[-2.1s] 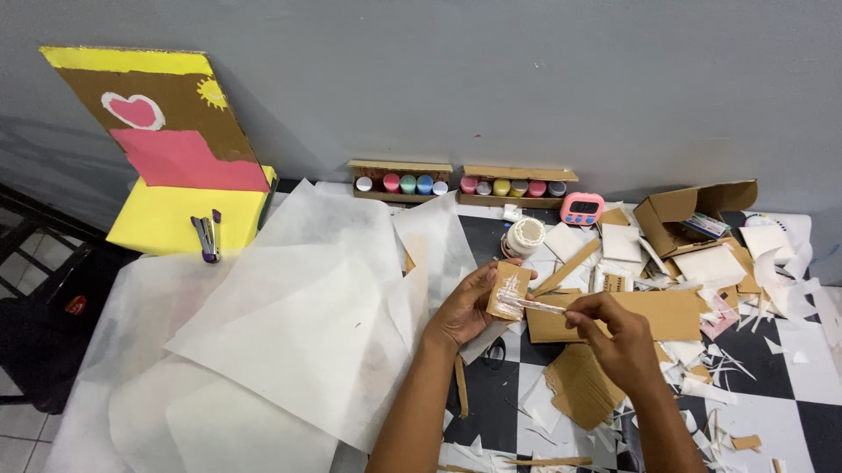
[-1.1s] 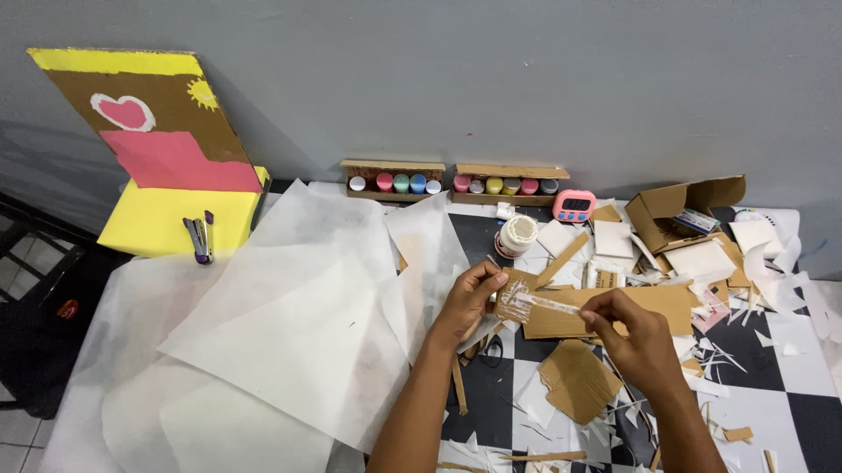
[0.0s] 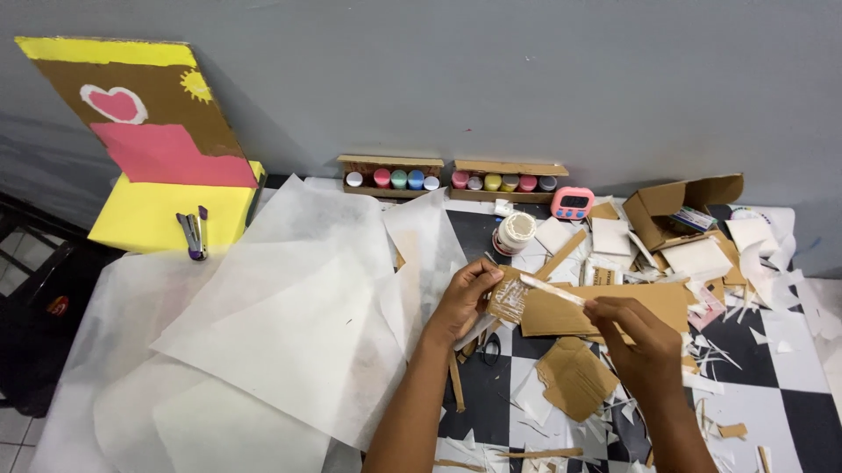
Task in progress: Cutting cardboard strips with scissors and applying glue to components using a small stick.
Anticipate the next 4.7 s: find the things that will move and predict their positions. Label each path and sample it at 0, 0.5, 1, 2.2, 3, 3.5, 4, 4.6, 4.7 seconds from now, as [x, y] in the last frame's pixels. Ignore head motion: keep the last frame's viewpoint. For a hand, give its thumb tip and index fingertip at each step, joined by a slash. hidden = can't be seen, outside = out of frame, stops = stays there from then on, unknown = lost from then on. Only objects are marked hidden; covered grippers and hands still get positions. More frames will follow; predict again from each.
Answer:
small glue-coated cardboard rectangle: [509, 296] [510, 294] [508, 289] [499, 278] [505, 280] [500, 282] [509, 286] stops
thin glue spreading stick: [555, 290] [545, 294] [537, 298] [525, 285] [532, 288] [530, 291] [537, 292] stops
left hand: [500, 273]/[494, 282] [499, 272]/[492, 282] [502, 276]/[491, 279] [493, 266]/[486, 269] [500, 265]/[492, 267] [493, 271]/[477, 275] [502, 272]/[488, 276] stops
right hand: [589, 317]/[588, 310] [573, 318]/[575, 311] [556, 326]/[558, 315] unknown

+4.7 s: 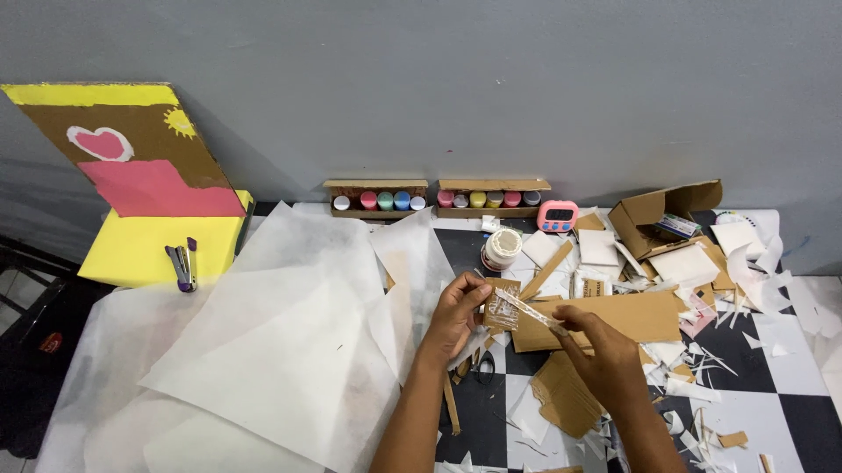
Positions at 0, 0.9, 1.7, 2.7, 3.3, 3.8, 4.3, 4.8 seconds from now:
thin glue spreading stick: [529, 310] [543, 299] [534, 321] [534, 322] [557, 294] [547, 316] [553, 306] [537, 324]
right hand: [553, 336]/[558, 314] [569, 314]/[565, 316] [563, 332]/[560, 336] [559, 333]/[561, 341] [585, 309]/[585, 321] [575, 326]/[570, 333] [589, 340]/[584, 316] [578, 351]/[570, 333]

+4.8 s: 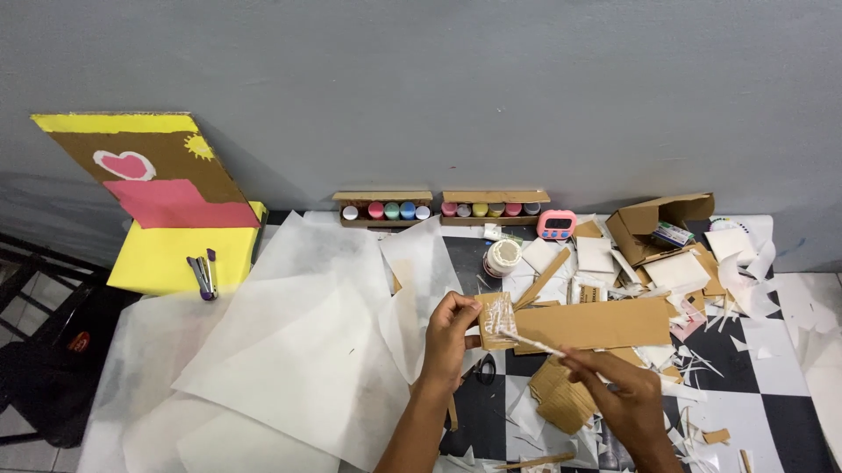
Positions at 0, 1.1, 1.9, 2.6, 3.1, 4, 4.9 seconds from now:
small glue-coated cardboard rectangle: [496, 321] [472, 297] [479, 306] hidden hidden hidden [477, 299]
thin glue spreading stick: [533, 343] [515, 248] [511, 252] [528, 257] [528, 278] [551, 286] [587, 311]
open white glue jar: [501, 259] [501, 259] [501, 259] [498, 264] [500, 273] [511, 285] [488, 248]
left hand: [477, 303]/[474, 314] [459, 286]/[460, 289] [466, 276]/[479, 265] [502, 284]/[499, 243] [499, 290]/[509, 256] [522, 296]/[525, 266] [498, 267]/[475, 227]
right hand: [570, 369]/[563, 353] [527, 250]/[526, 254] [516, 263]/[522, 258] [557, 268]/[554, 272] [555, 289]/[547, 300] [587, 284]/[576, 287] [628, 327]/[621, 310]

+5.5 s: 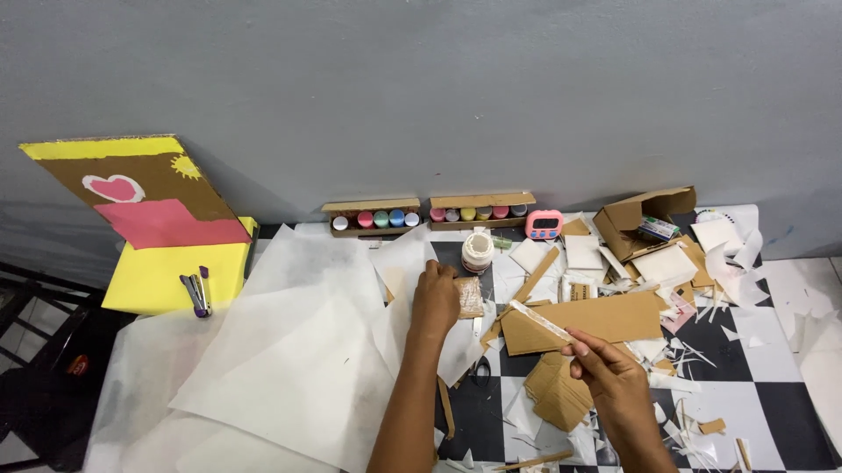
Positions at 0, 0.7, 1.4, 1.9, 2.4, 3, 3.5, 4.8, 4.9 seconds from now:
small glue-coated cardboard rectangle: [468, 297] [475, 313] [512, 327] [502, 330] [499, 328] [486, 312] [485, 312] [475, 309] [476, 308]
thin glue spreading stick: [542, 322] [532, 330] [545, 320] [530, 325] [534, 334] stops
left hand: [448, 285]/[453, 275] [461, 308]/[463, 294] [501, 324]/[488, 314] [491, 311]/[481, 315] [482, 309]/[493, 298] [469, 298]/[480, 283] [464, 303]/[482, 274] [458, 318]/[463, 275] [461, 319]/[464, 274]
right hand: [578, 349]/[570, 330] [563, 357]/[557, 346] [580, 344]/[576, 342] [562, 358]/[562, 350] [564, 367]/[565, 355] [569, 364]/[564, 354] [562, 363]/[560, 359] [563, 359]/[559, 359] [567, 355]/[564, 356]

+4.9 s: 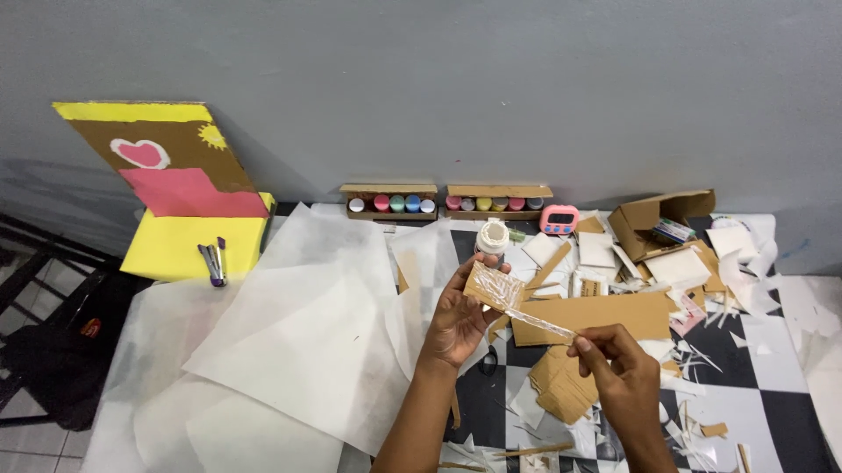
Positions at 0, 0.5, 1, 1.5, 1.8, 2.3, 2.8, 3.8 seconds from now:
thin glue spreading stick: [542, 325] [541, 318] [531, 308] [541, 303] [536, 308] [540, 302] [534, 308] [538, 309]
left hand: [476, 300]/[480, 257] [479, 303]/[483, 261] [492, 306]/[474, 268] [476, 293]/[474, 279] [472, 301]/[486, 274] [471, 304]/[480, 259] [470, 297]/[473, 252] [465, 293]/[462, 251]
right hand: [578, 342]/[574, 343] [571, 339]/[568, 340] [563, 331]/[561, 333] [567, 324]/[564, 326] [565, 327]/[562, 330] [575, 327]/[572, 328] [571, 332]/[574, 326] [570, 337]/[574, 323]

